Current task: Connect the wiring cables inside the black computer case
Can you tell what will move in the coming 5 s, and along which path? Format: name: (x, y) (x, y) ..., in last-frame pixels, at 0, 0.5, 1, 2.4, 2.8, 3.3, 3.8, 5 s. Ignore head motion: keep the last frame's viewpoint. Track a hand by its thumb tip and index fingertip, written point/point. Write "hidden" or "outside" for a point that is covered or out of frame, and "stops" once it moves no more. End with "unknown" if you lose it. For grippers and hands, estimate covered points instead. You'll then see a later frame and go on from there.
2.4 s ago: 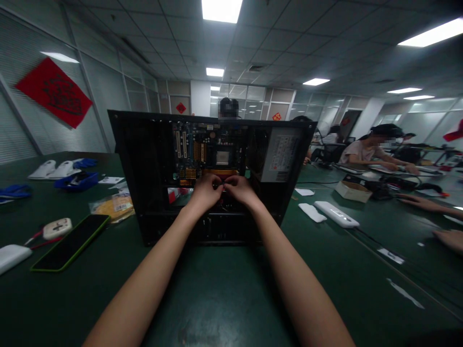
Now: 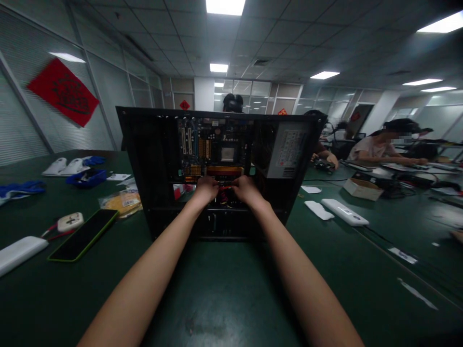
left hand: (217, 188)/(220, 190) (217, 187)/(218, 189) (217, 189)/(218, 190) (217, 185)/(217, 187) (217, 185)/(217, 187) (216, 185)/(216, 186) (226, 190)/(222, 187) (224, 189)/(225, 192)
right hand: (233, 188)/(228, 191) (232, 187)/(228, 188) (234, 188)/(230, 190) (234, 188)/(230, 187) (233, 187)/(230, 187) (233, 187)/(230, 189) (234, 185)/(231, 186) (225, 213)/(225, 213)

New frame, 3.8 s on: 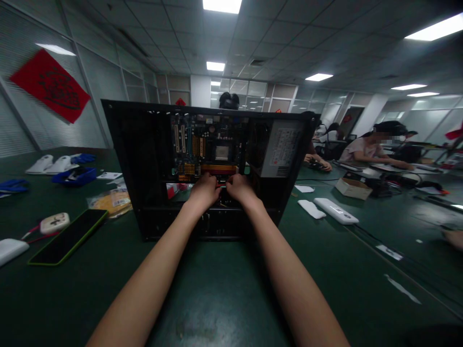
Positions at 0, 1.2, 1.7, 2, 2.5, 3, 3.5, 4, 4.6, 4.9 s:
bundle of multicolored power wires with connector: (224, 190) (221, 196) (223, 199) (222, 198) (219, 190) (214, 183) (213, 183) (216, 183) (215, 184) (216, 188)
left hand: (220, 189)/(216, 187) (218, 188)/(219, 191) (221, 191)/(221, 193) (221, 190)/(222, 191) (219, 176)/(218, 182) (209, 167)/(213, 168) (212, 166)/(211, 169) (212, 175)/(215, 169) (208, 174)/(210, 168) (206, 181)/(209, 177)
right hand: (228, 184)/(225, 185) (219, 213)/(219, 213) (223, 216)/(228, 218) (216, 213)/(220, 213) (215, 190)/(214, 192) (218, 171)/(219, 180) (216, 172)/(220, 181) (219, 172)/(220, 181) (220, 175)/(215, 170) (221, 182)/(216, 178)

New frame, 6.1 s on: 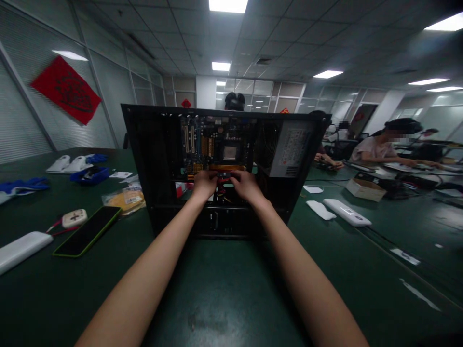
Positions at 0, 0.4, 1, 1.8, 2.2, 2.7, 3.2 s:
left hand: (215, 179)/(220, 175) (216, 181)/(218, 176) (220, 184)/(221, 184) (220, 185)/(221, 183) (220, 185)/(221, 185) (219, 186)/(220, 188) (225, 187)/(224, 190)
right hand: (231, 179)/(226, 175) (231, 181)/(229, 177) (234, 185)/(230, 184) stops

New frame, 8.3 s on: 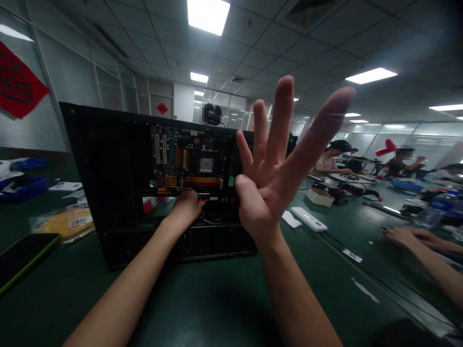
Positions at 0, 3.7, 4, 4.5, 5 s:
right hand: (242, 183)/(307, 61) (213, 203)/(211, 205) (213, 201)/(210, 204) stops

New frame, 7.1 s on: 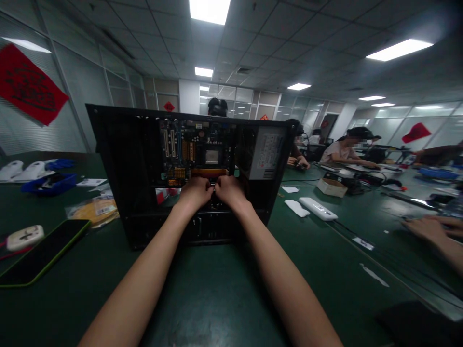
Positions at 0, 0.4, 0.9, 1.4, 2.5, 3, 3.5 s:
left hand: (211, 188)/(210, 189) (209, 192)/(208, 191) (208, 191)/(206, 191) (210, 190)/(208, 192) (202, 178)/(205, 177) (202, 190)/(209, 187) (202, 191)/(204, 189)
right hand: (219, 185)/(218, 187) (216, 186)/(216, 188) (218, 191)/(217, 189) (217, 192)/(214, 188) (212, 184)/(207, 180) (215, 185)/(215, 186) (217, 191)/(215, 192)

